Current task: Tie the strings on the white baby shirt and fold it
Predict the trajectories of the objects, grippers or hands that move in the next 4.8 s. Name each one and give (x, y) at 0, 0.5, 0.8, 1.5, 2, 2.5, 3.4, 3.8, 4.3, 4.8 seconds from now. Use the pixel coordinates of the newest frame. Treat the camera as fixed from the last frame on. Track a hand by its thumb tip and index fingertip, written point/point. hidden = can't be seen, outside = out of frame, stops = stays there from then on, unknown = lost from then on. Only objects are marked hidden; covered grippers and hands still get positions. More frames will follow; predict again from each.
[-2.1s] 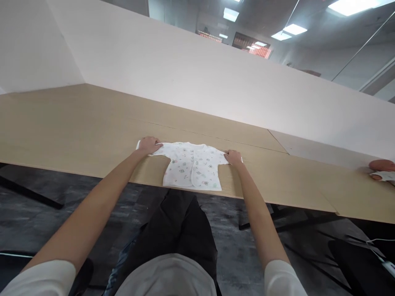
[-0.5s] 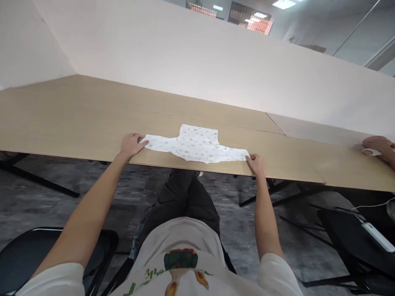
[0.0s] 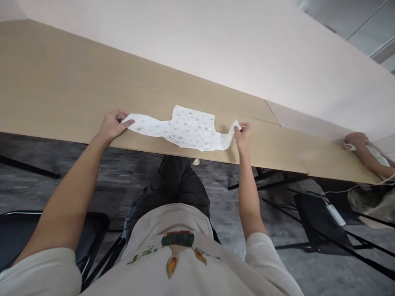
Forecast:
white patterned baby shirt: (193, 130) (192, 128) (194, 130) (193, 130) (193, 133) (193, 138) (191, 127) (194, 128) stops
left hand: (133, 121)/(128, 116) (137, 121)/(129, 112) (168, 110)/(161, 101) (163, 139)/(169, 139) (166, 142)/(168, 143) (162, 142)/(165, 141) (171, 115)/(168, 120) (175, 115)/(174, 117) (175, 118)/(174, 119) (173, 117)/(171, 114)
right hand: (236, 127)/(236, 124) (189, 127)/(196, 117) (168, 174)/(170, 161) (217, 153)/(212, 147) (215, 153)/(209, 152) (220, 153)/(215, 150) (213, 123)/(213, 129) (217, 126)/(216, 127) (217, 128)/(216, 128) (219, 127)/(220, 125)

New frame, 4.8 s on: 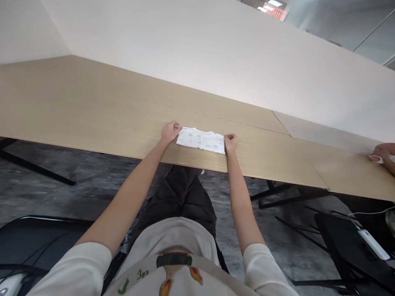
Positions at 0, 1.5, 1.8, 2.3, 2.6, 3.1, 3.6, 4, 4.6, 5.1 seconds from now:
white patterned baby shirt: (201, 141) (210, 112) (213, 102) (193, 147) (192, 147) (191, 145) (193, 145) stops
left hand: (180, 129)/(180, 126) (188, 93)/(184, 93) (187, 64)/(179, 62) (178, 125)/(171, 123) (162, 128)/(152, 127) (158, 125)/(148, 126) (145, 118)/(136, 119) (191, 126)/(191, 128) (195, 131)/(196, 133) (198, 132)/(199, 132)
right hand: (226, 137)/(227, 136) (241, 102)/(243, 106) (261, 76)/(258, 81) (220, 136)/(226, 132) (236, 145)/(234, 139) (237, 142)/(237, 144) (241, 143)/(239, 143) (206, 130)/(203, 129) (201, 132)/(198, 134) (201, 132)/(198, 133)

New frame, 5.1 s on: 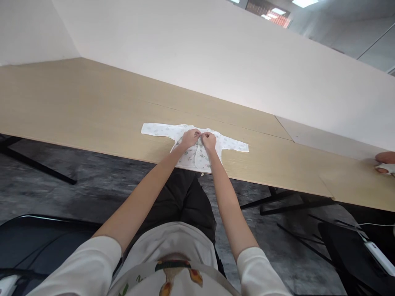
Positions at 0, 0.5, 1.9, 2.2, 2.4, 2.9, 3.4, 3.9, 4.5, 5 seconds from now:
left hand: (200, 135)/(201, 135) (198, 139)/(199, 140) (200, 142)/(199, 144) (202, 141)/(201, 143) (200, 144)/(195, 150) (199, 151)/(196, 153) stops

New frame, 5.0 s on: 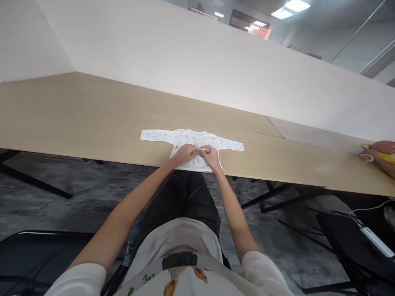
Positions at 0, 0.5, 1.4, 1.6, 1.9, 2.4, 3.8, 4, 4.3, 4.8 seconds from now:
left hand: (198, 153)/(196, 156) (196, 153)/(199, 155) (194, 136)/(196, 140) (197, 138)/(197, 140) (196, 138)/(198, 139) (196, 137)/(198, 136) (196, 137)/(197, 138) (195, 138)/(196, 138) (194, 139)/(194, 139) (192, 142)/(194, 142)
right hand: (199, 150)/(200, 149) (200, 152)/(199, 150) (195, 139)/(197, 140) (200, 140)/(198, 140) (202, 140)/(199, 139) (200, 137)/(198, 139) (200, 139)/(200, 139) (201, 138)/(200, 139) (200, 140)/(197, 140) (196, 144)/(196, 142)

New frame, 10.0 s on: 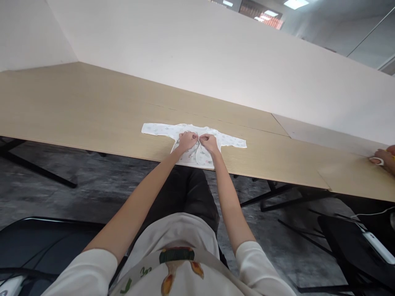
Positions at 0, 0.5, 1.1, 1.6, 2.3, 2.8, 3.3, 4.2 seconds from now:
left hand: (196, 138)/(197, 139) (195, 139)/(198, 138) (196, 138)/(199, 135) (196, 138)/(199, 137) (196, 144)/(199, 139) (196, 147)/(197, 146) (199, 148)/(200, 149) (198, 147)/(200, 145)
right hand: (200, 139)/(198, 139) (200, 140)/(199, 140) (200, 140)/(199, 140) (201, 140)/(200, 140) (201, 140)/(198, 142) (199, 147)/(197, 145) (204, 148)/(200, 144) (203, 146)/(200, 143)

